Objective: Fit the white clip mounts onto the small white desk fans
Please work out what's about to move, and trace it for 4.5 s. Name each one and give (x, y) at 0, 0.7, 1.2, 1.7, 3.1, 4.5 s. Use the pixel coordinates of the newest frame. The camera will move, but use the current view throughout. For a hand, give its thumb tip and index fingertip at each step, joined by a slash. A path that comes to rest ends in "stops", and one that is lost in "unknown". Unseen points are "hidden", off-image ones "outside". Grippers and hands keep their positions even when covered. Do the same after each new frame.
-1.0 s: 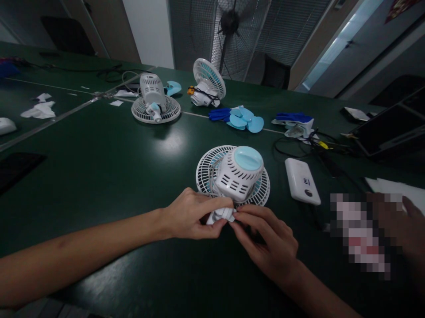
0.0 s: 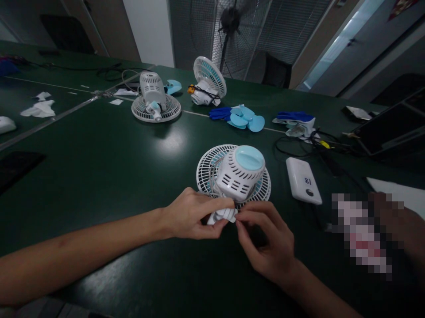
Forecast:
right hand: (241, 225)/(236, 220) (237, 213)/(239, 213) (239, 223)/(236, 221) (236, 212)/(239, 214) (239, 228)/(234, 223) (238, 215)/(240, 213)

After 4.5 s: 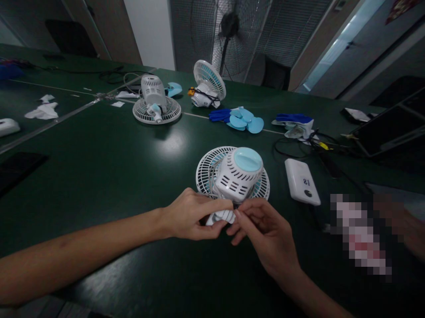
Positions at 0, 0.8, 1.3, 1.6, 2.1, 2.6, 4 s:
right hand: (236, 215)/(238, 214) (235, 216)/(240, 212) (242, 237)/(230, 226) (237, 218)/(239, 214) (241, 230)/(231, 222) (237, 222)/(241, 208) (236, 224)/(233, 210)

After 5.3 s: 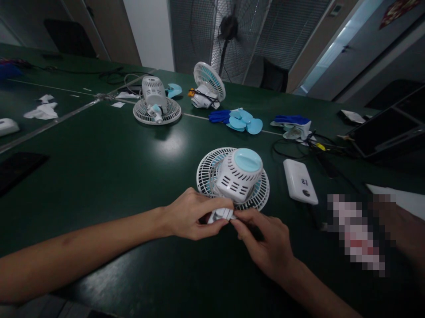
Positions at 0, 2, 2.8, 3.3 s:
white desk fan with blue cap: (236, 178) hidden (100, 103) (100, 103)
right hand: (235, 223)/(233, 222) (232, 219)/(231, 237) (231, 221)/(229, 238) (229, 222)/(227, 237)

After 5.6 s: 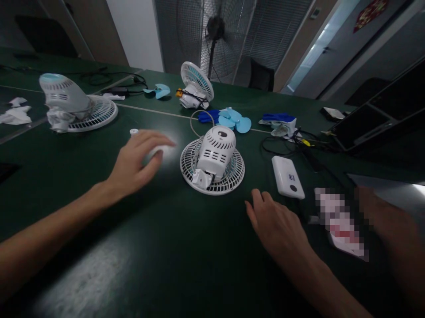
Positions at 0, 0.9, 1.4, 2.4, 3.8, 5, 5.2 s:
white desk fan without cap: (214, 160) (214, 160) (214, 160) (214, 159) (214, 160) (213, 171) (213, 168)
white clip mount: (134, 133) (185, 202) (197, 185) (197, 181) (195, 195) (209, 220) (206, 216)
small light blue knob: hidden (224, 199) (227, 182) (217, 184) (207, 181) (215, 205) (211, 203)
left hand: (154, 166)/(158, 149) (185, 212)/(189, 192) (186, 209)/(204, 202) (193, 197)/(203, 187) (196, 187)/(200, 180) (207, 212)/(200, 195) (205, 212)/(193, 200)
right hand: (249, 206)/(253, 207) (222, 202)/(217, 190) (224, 184)/(221, 176) (218, 188)/(214, 179) (218, 194)/(201, 180) (214, 209)/(220, 210) (213, 211)/(214, 216)

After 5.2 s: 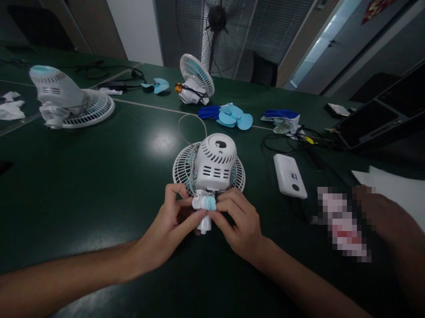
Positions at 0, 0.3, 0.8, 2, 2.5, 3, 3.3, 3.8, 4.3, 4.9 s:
white desk fan without cap: (212, 167) (212, 166) (212, 167) (212, 168) (213, 169) (212, 169) (222, 172) (227, 176) stops
small light blue knob: (210, 203) (210, 203) (210, 208) (210, 208) (211, 208) (208, 208) (208, 210) stops
left hand: (204, 213)/(192, 200) (202, 212)/(208, 196) (207, 216)/(212, 207) (205, 218)/(215, 206) (205, 218)/(214, 205) (205, 218)/(211, 205) (206, 218)/(215, 206) (210, 221)/(217, 211) stops
right hand: (212, 211)/(213, 216) (216, 213)/(212, 199) (218, 214)/(214, 216) unknown

